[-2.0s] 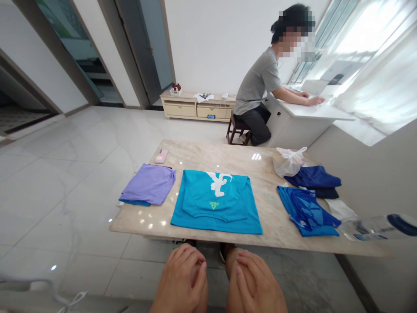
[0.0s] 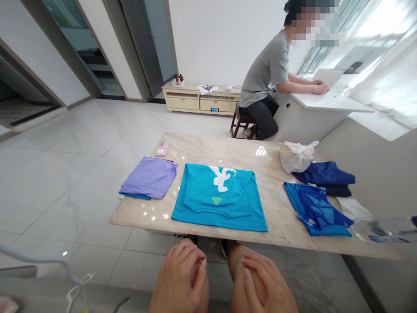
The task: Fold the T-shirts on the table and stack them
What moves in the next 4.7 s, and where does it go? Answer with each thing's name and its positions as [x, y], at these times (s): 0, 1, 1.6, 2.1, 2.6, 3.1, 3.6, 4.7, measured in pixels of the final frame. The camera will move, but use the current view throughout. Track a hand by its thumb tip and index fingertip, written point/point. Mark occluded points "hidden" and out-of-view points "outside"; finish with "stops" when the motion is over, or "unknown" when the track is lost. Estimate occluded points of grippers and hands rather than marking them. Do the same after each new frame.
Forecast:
turquoise T-shirt with white print: [220, 197] [220, 197] [219, 194] [216, 196] [207, 194] [200, 196] [202, 196] [212, 193]
left hand: [202, 260]/[205, 267] [202, 260]/[205, 267] [217, 208]/[218, 213] [264, 219]/[254, 202] [231, 199]/[229, 198] [185, 187]/[181, 185] [193, 185]/[190, 188] [199, 190]/[192, 186]
right hand: [247, 271]/[240, 264] [247, 270]/[240, 263] [256, 208]/[253, 206] [248, 177]/[252, 181] [233, 165]/[235, 165] [218, 184]/[220, 184] [217, 189]/[222, 195] [225, 194]/[230, 185]

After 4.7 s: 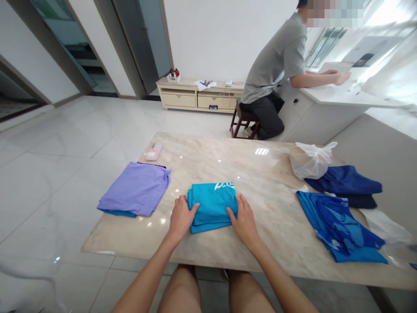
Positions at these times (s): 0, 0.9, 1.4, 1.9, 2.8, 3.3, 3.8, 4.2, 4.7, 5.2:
turquoise T-shirt with white print: [212, 206] [231, 225] [261, 243] [244, 250] [344, 269] [359, 246] [334, 219] [340, 226] stops
lavender T-shirt with colorful print: [136, 189] [136, 189] [136, 189] [136, 189] [136, 189] [136, 189] [136, 189] [136, 189] [137, 186] [169, 220]
left hand: [196, 203]/[188, 197] [245, 254]/[225, 226] [223, 241]/[252, 256] [248, 278]/[229, 229] [246, 272]/[248, 266] [242, 268]/[240, 263] [239, 264]/[240, 262] [188, 223]/[190, 218] [148, 202]/[151, 202] [155, 195]/[157, 190]
right hand: [228, 207]/[233, 196] [250, 218]/[239, 214] [294, 254]/[275, 221] [271, 253]/[249, 236] [362, 271]/[368, 275] [391, 249]/[391, 234] [344, 222]/[344, 208] outside outside [230, 285]/[234, 243]

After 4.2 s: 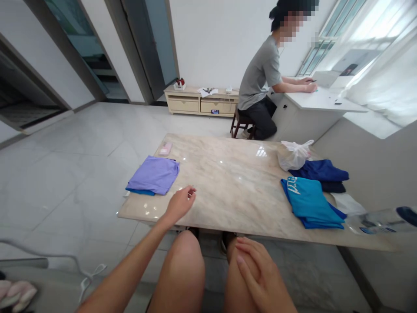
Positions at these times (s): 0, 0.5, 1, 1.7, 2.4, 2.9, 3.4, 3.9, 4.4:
lavender T-shirt with colorful print: [154, 175] [154, 172] [184, 180] [206, 216] [226, 212] [231, 212] [250, 159] [231, 186] [216, 185]
left hand: [194, 195]/[196, 192] [163, 184]/[165, 184] [182, 156]/[180, 159] [198, 172]/[191, 173] [175, 193]/[169, 188] [189, 200]/[192, 195] [218, 191]/[219, 198] [205, 183]/[206, 176] [195, 195]/[193, 195]
right hand: [240, 257]/[234, 249] [241, 244]/[234, 242] [221, 217]/[225, 198] [218, 207]/[214, 208] [305, 176]/[291, 168] unknown

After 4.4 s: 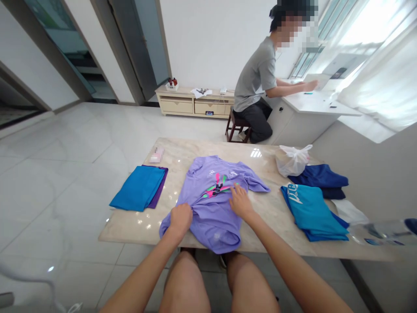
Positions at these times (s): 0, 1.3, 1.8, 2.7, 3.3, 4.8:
lavender T-shirt with colorful print: [214, 196] [215, 169] [216, 201] [215, 199] [216, 223] [221, 230]
left hand: [191, 209]/[189, 208] [191, 186]/[190, 181] [184, 214]/[182, 214] [192, 199]/[188, 187] [183, 205]/[180, 199] [161, 192]/[158, 181]
right hand: [231, 198]/[231, 187] [231, 191]/[232, 185] [249, 216]/[247, 217] [234, 204]/[237, 191] [247, 201]/[247, 197] [287, 202]/[274, 194]

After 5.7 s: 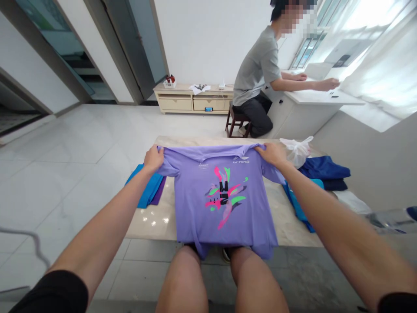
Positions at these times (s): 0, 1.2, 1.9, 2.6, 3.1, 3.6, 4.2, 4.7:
lavender T-shirt with colorful print: [222, 197] [220, 203] [218, 180] [220, 189] [221, 193] [219, 193] [218, 196] [218, 203]
left hand: [163, 151]/[162, 149] [199, 192]/[196, 181] [201, 159]/[198, 151] [187, 233]/[189, 225] [188, 231]/[187, 229] [180, 218]/[182, 218] [180, 221]/[182, 216] [163, 240]/[173, 228]
right hand: [256, 150]/[260, 152] [231, 198]/[237, 187] [226, 160]/[231, 154] [254, 235]/[253, 221] [259, 240]/[256, 231] [260, 228]/[259, 228] [254, 232]/[253, 230] [262, 238]/[259, 234]

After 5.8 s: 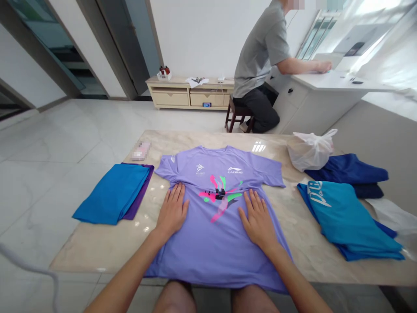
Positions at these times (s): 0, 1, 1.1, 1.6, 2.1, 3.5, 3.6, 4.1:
lavender T-shirt with colorful print: [218, 209] [222, 228] [220, 226] [218, 222] [219, 226] [215, 224] stops
left hand: [187, 201]/[186, 185] [163, 222]/[167, 210] [163, 211]/[167, 199] [162, 204]/[158, 194] [162, 229]/[163, 214] [155, 234]/[156, 217] [156, 233]/[157, 216] [157, 225]/[158, 209]
right hand: [240, 210]/[243, 192] [284, 224]/[279, 216] [283, 217]/[280, 206] [284, 213]/[284, 204] [290, 212]/[304, 217] [246, 209]/[249, 195] [256, 210]/[258, 197] [284, 222]/[281, 209]

